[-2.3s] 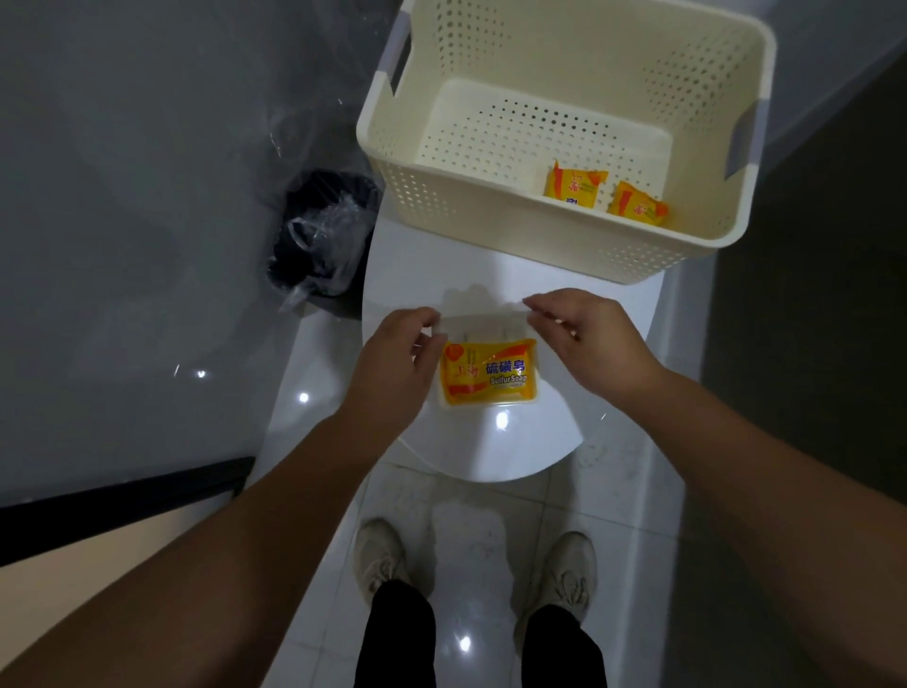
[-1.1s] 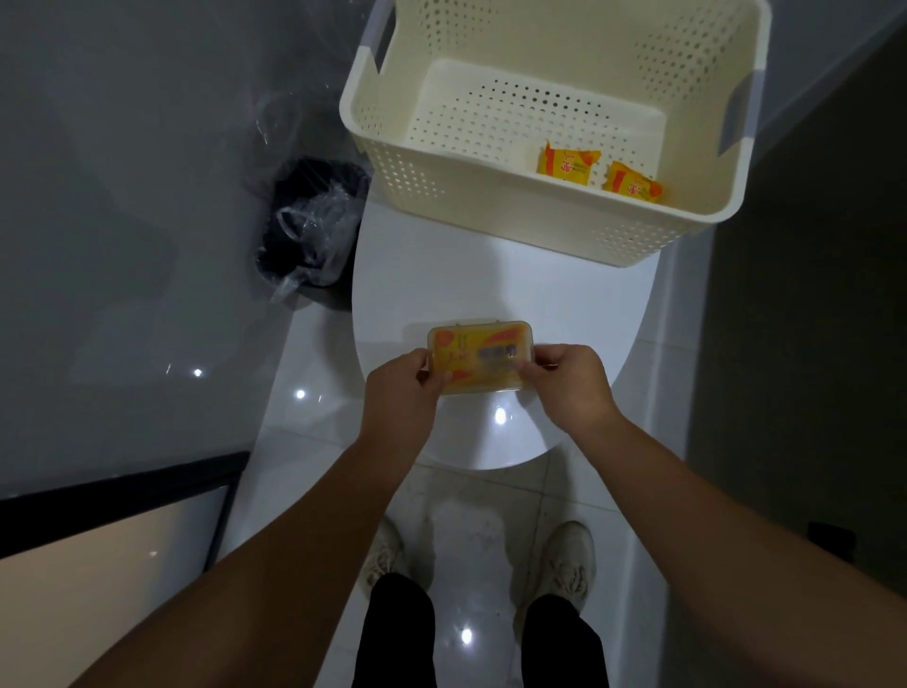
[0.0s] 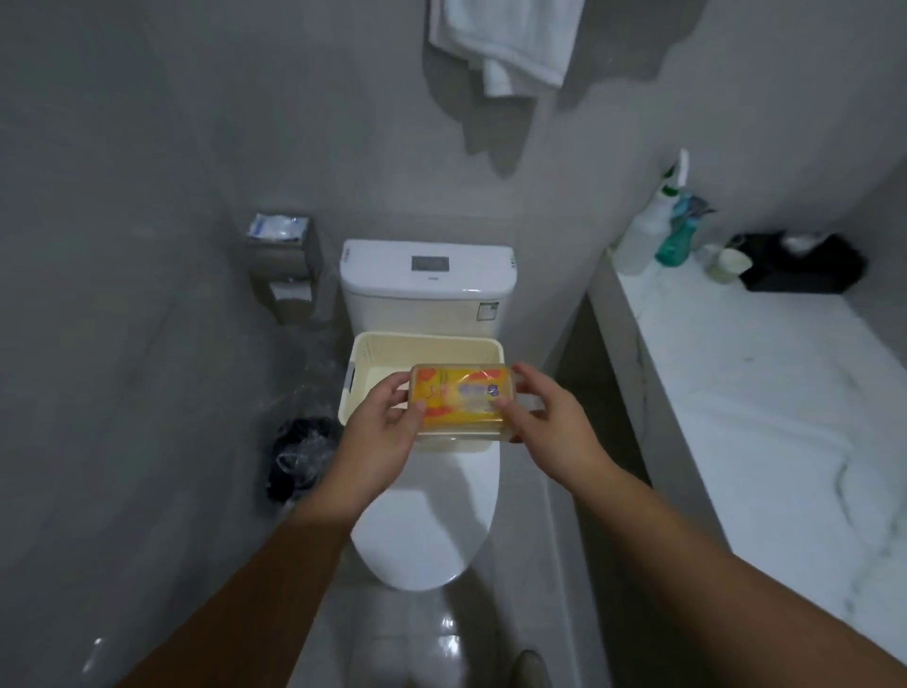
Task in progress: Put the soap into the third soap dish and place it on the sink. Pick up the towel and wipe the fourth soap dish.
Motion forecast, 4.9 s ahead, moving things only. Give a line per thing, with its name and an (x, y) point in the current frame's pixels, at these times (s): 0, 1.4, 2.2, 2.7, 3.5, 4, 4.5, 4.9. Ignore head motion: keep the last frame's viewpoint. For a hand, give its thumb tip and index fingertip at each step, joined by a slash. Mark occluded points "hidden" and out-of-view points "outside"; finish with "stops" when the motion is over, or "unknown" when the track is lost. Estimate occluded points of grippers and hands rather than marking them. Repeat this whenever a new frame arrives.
clear-lidded soap dish with yellow soap: (462, 399) outside outside outside outside outside outside hidden
left hand: (420, 403)/(419, 375) outside outside outside outside outside outside unknown
right hand: (496, 395)/(506, 360) outside outside outside outside outside unknown

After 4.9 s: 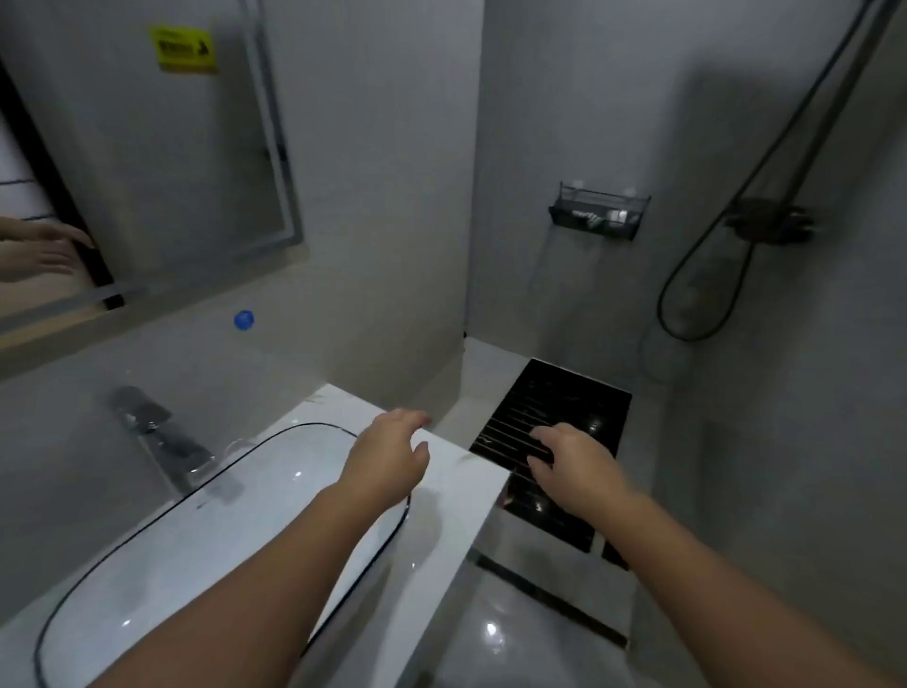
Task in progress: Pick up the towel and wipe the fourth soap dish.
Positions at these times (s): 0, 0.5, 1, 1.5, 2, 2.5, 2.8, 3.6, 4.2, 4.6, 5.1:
green and white striped towel: (585, 218) (585, 218) (585, 218) (585, 218) (585, 218) (585, 218) (585, 218) (590, 216) (625, 210) (643, 211) (643, 211)
left hand: (423, 437)/(427, 410) (518, 411)/(521, 394) (554, 349)/(557, 338) (588, 305)/(588, 297) (574, 264)/(574, 261) (565, 226)/(567, 225) (571, 217)/(572, 216) (579, 202)/(581, 201) (605, 198)/(607, 196) (624, 211)/(621, 205) (622, 213)/(622, 207)
right hand: (529, 454)/(532, 436) (619, 421)/(620, 402) (645, 388)/(649, 378) (652, 305)/(655, 298) (618, 265)/(619, 267) (605, 239)/(609, 237) (605, 222)/(608, 220) (593, 215)/(593, 214) (631, 208)/(630, 205) (649, 210)/(649, 209) (649, 210)/(648, 209)

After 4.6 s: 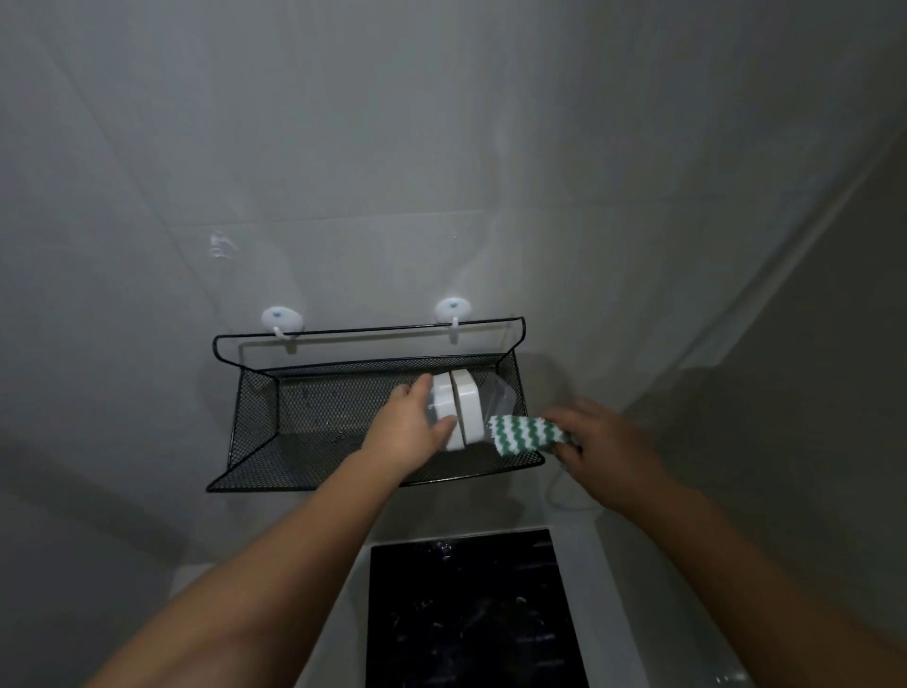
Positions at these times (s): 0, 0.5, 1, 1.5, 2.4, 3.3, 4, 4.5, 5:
green and white striped towel: (526, 434) (524, 429) (464, 368) (399, 355) (405, 364) (393, 382) (377, 384) (421, 330) (382, 360)
white soap dish with clear hinged lid: (445, 409) (444, 409) (376, 373) (364, 355) (381, 342) (375, 335) (364, 338) (357, 364) (362, 343)
left hand: (455, 417)/(431, 374) (449, 419)/(433, 375) (367, 397)/(355, 335) (375, 406)/(347, 338) (375, 353)/(365, 313) (355, 323)/(359, 326) (341, 318)/(352, 325) (340, 332)/(356, 336) (345, 325)/(362, 330)
right hand: (550, 439)/(539, 418) (545, 430)/(533, 411) (482, 371)/(475, 363) (392, 361)/(386, 332) (391, 334)/(383, 310) (385, 401)/(364, 369) (392, 413)/(362, 402) (435, 351)/(418, 326) (379, 404)/(362, 355)

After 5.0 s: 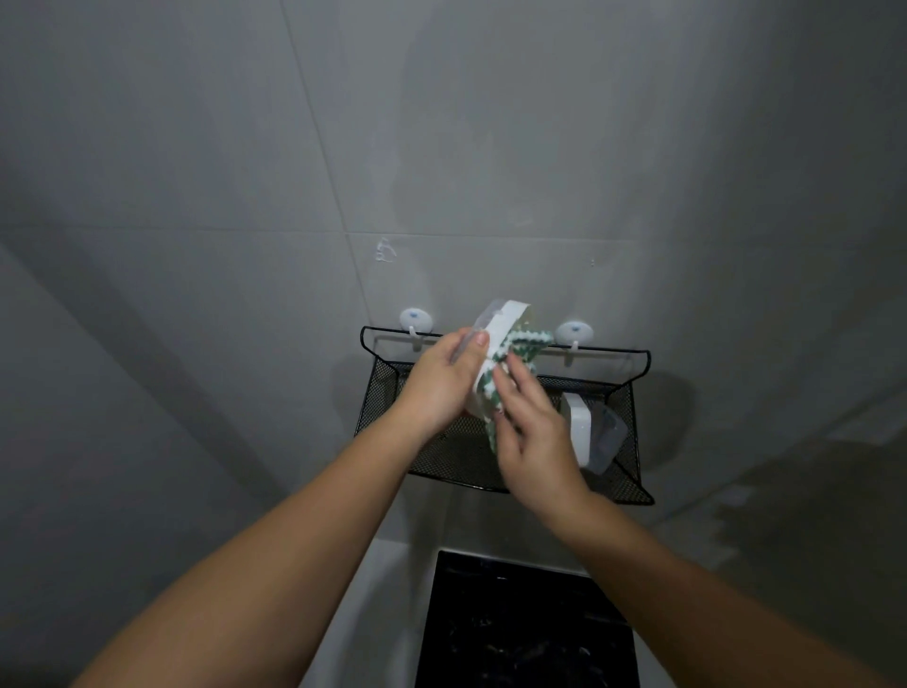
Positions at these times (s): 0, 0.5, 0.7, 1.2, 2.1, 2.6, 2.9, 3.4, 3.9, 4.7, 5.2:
green and white striped towel: (512, 369) (512, 384) (550, 374) (548, 342) (566, 357) (563, 353) (566, 337) (564, 370) (565, 348) (573, 378) (591, 369)
white soap dish with clear hinged lid: (493, 350) (496, 358) (485, 354) (498, 392) (520, 353) (507, 361) (502, 356) (499, 349) (524, 378) (516, 401) (529, 379)
left hand: (486, 332)/(496, 339) (478, 333)/(491, 341) (482, 342)/(474, 331) (506, 374)/(485, 359) (496, 330)/(495, 328) (508, 334)/(511, 341) (497, 329)/(498, 343) (488, 327)/(486, 336) (528, 359)/(519, 353) (522, 381)/(521, 359) (515, 337)/(486, 326)
right hand: (502, 410)/(494, 362) (532, 407)/(502, 383) (563, 371)/(554, 337) (555, 343)/(550, 309) (569, 341)/(561, 321) (533, 326)/(538, 322) (570, 319)/(566, 299) (581, 365)/(575, 336) (560, 343)/(562, 304) (553, 357)/(552, 316) (573, 352)/(590, 305)

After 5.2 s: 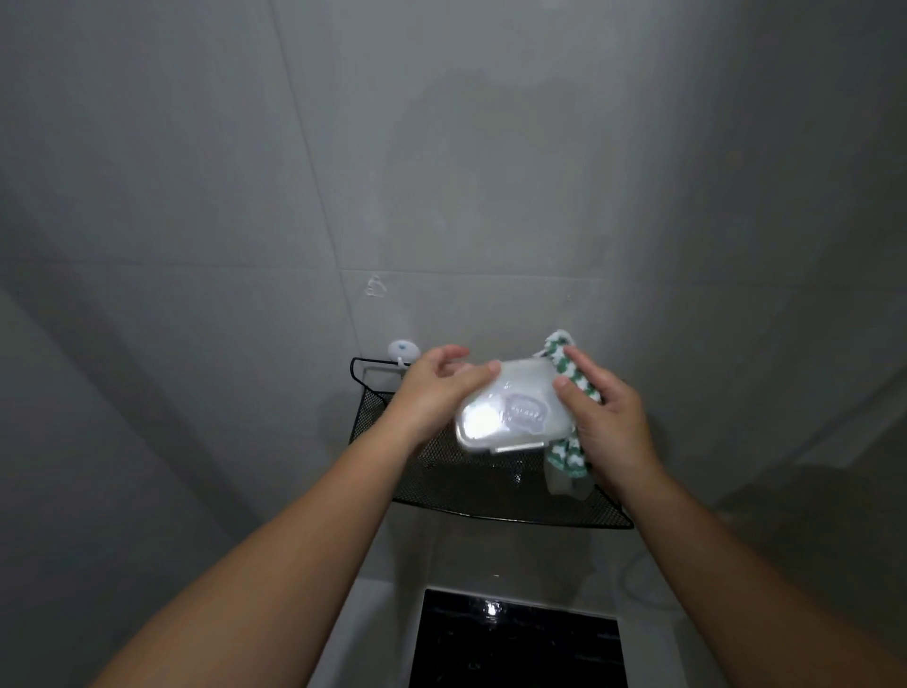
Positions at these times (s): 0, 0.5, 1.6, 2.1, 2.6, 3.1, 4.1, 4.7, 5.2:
green and white striped towel: (571, 397) (556, 415) (529, 338) (496, 384) (492, 383) (555, 429) (540, 422) (542, 431) (548, 431)
white soap dish with clear hinged lid: (514, 407) (499, 390) (493, 402) (475, 386) (467, 382) (496, 408) (486, 380) (492, 393) (501, 391)
left hand: (500, 368)/(474, 357) (498, 393)/(488, 372) (490, 376)/(494, 389) (447, 355)/(476, 364) (441, 354)/(470, 360) (469, 362)/(500, 383) (482, 402)/(454, 363) (436, 371)/(439, 373) (452, 386)/(467, 385)
right hand: (554, 381)/(569, 338) (545, 382)/(549, 348) (527, 366)/(512, 340) (487, 431)/(467, 396) (487, 426)/(475, 384) (549, 360)/(530, 364) (526, 370)/(533, 355) (519, 399)/(543, 364) (537, 395)/(550, 368)

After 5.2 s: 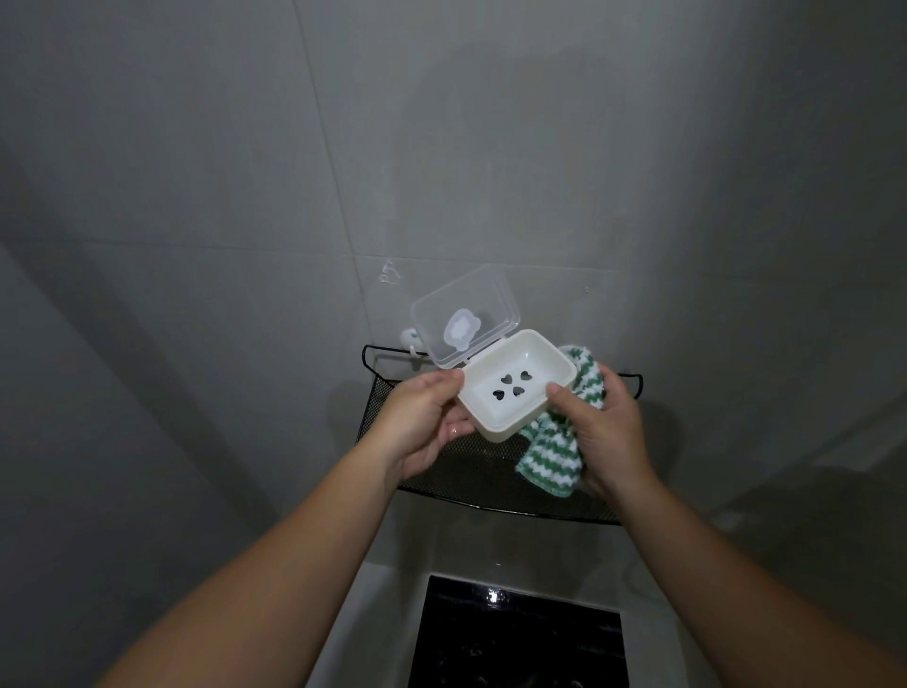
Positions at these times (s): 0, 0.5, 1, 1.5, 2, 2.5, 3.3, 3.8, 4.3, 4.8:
green and white striped towel: (560, 426) (519, 367) (535, 380) (517, 398) (527, 406) (537, 390) (520, 417) (536, 418) (585, 427) (582, 427)
white soap dish with clear hinged lid: (513, 383) (499, 408) (506, 407) (520, 406) (514, 409) (513, 412) (524, 417) (513, 419) (515, 426) (507, 438)
left hand: (464, 377)/(478, 376) (467, 385)/(479, 388) (471, 385)/(488, 389) (471, 383)/(488, 387) (468, 381)/(490, 388) (471, 373)/(493, 387) (478, 381)/(497, 393) (468, 381)/(489, 393) (468, 391)/(488, 377) (442, 360)/(475, 377)
right hand: (550, 388)/(564, 361) (519, 409)/(504, 388) (493, 424)/(483, 391) (491, 440)/(471, 403) (526, 459)/(498, 438) (553, 428)/(523, 412) (502, 478)/(490, 434) (557, 439)/(529, 412) (566, 378)/(574, 345) (561, 379)/(561, 347)

